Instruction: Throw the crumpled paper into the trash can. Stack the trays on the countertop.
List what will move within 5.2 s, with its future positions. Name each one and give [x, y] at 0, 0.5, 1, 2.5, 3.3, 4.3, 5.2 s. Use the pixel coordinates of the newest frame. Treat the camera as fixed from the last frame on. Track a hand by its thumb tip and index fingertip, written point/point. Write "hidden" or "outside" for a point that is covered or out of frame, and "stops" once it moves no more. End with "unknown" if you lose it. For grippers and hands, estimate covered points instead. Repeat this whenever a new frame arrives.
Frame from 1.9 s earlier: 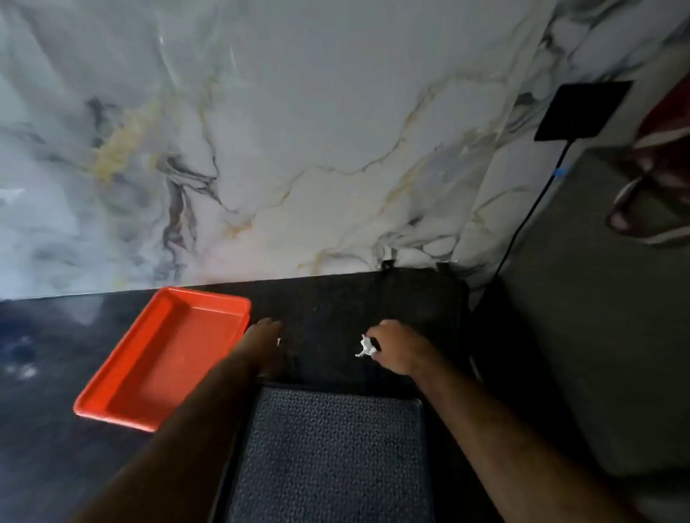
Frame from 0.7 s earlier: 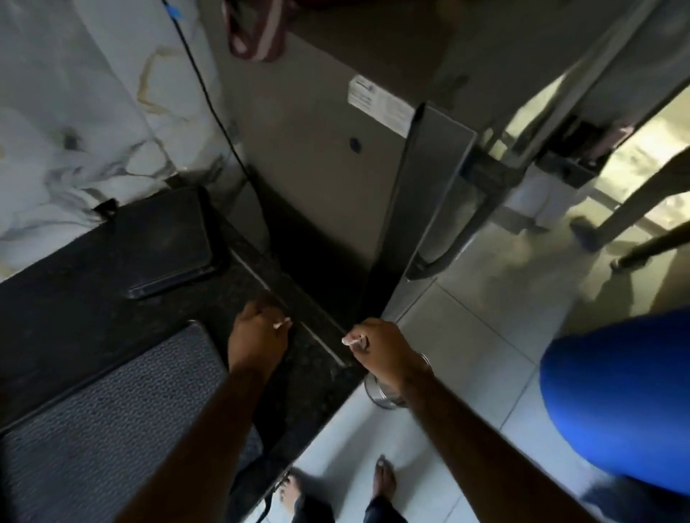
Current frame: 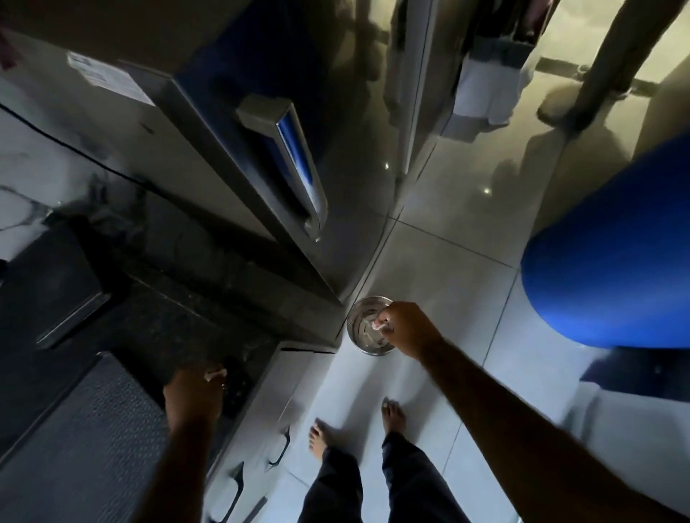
crumpled white paper: [379, 324] [396, 325] hidden hidden hidden hidden hidden
crumpled white paper: [215, 375] [374, 315] [359, 329] hidden hidden hidden hidden
large black textured tray: [75, 458] [75, 458] [75, 458] [75, 458] [87, 494] outside outside
orange plastic tray: outside outside outside outside outside outside [88, 499]
left hand: [221, 374]/[223, 378] [382, 313]/[381, 310] [366, 330]/[367, 327] outside outside outside outside
right hand: [381, 327]/[379, 325] [396, 328]/[397, 330] [388, 329]/[391, 328] [102, 470]/[86, 401] [180, 429]/[184, 405] outside [100, 454]/[145, 428]

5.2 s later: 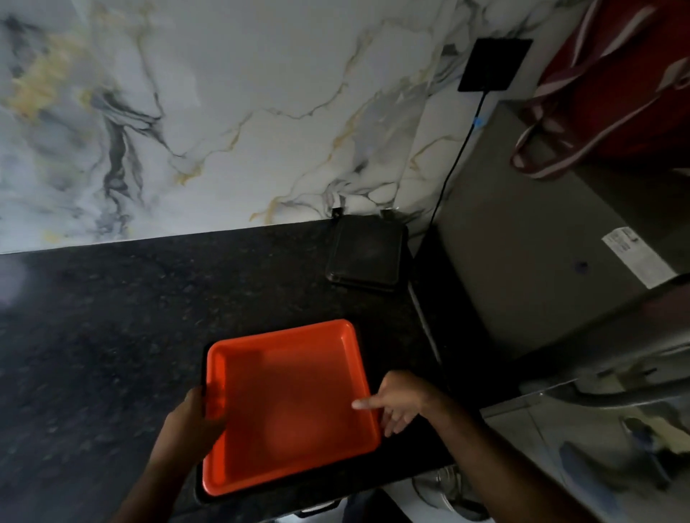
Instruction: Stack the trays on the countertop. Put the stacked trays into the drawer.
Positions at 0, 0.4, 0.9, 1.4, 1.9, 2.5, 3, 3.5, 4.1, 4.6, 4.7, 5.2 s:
small black tray: [368, 252] [368, 252] [364, 253] [363, 226] [300, 388] [291, 402] [294, 408] stops
wire basket drawer: [318, 504] [318, 504] [318, 504] [318, 504] [318, 504] [318, 504] [318, 504] [318, 504] [316, 502] outside stops
left hand: [224, 422]/[204, 399] [370, 306]/[359, 297] [369, 285]/[367, 289] [298, 252]/[318, 257] [231, 400]/[235, 402] [260, 428]/[243, 429] [254, 438]/[219, 416] outside outside/[326, 515] outside outside outside
right hand: [356, 400]/[378, 410] [384, 244]/[390, 243] [370, 222]/[386, 221] [421, 178]/[396, 187] [354, 363]/[353, 358] [303, 434]/[339, 406] [345, 448]/[365, 410] [400, 501]/[418, 444] [400, 504]/[420, 449] outside outside outside

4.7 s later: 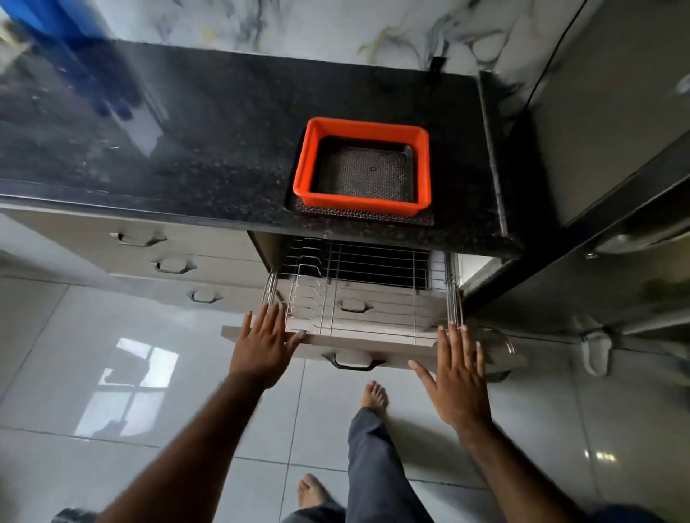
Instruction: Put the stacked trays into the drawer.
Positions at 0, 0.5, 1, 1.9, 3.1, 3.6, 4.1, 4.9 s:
large black textured tray: [362, 216] [362, 216] [357, 221] [356, 380] [380, 355] [377, 358] [377, 358] hidden
orange plastic tray: [363, 166] [363, 166] [363, 166] [362, 300] [383, 305] [382, 310] [382, 310] hidden
small black tray: [364, 170] [364, 170] [364, 171] [364, 304] [383, 307] [382, 310] [382, 310] hidden
wire basket drawer: [364, 307] [364, 307] [364, 307] [364, 307] [364, 307] [364, 307] [358, 334] [364, 242]
left hand: [300, 333]/[278, 309] [292, 308]/[269, 299] [293, 180]/[290, 185] [262, 304]/[265, 297] [318, 307]/[317, 314] [266, 318]/[258, 309] [228, 342]/[242, 358] [269, 210]/[290, 234]
right hand: [415, 363]/[446, 331] [421, 355]/[442, 339] [431, 191]/[439, 192] [454, 324]/[462, 308] [436, 294]/[438, 326] [479, 326]/[493, 323] [498, 359]/[462, 355] [476, 221]/[439, 250]

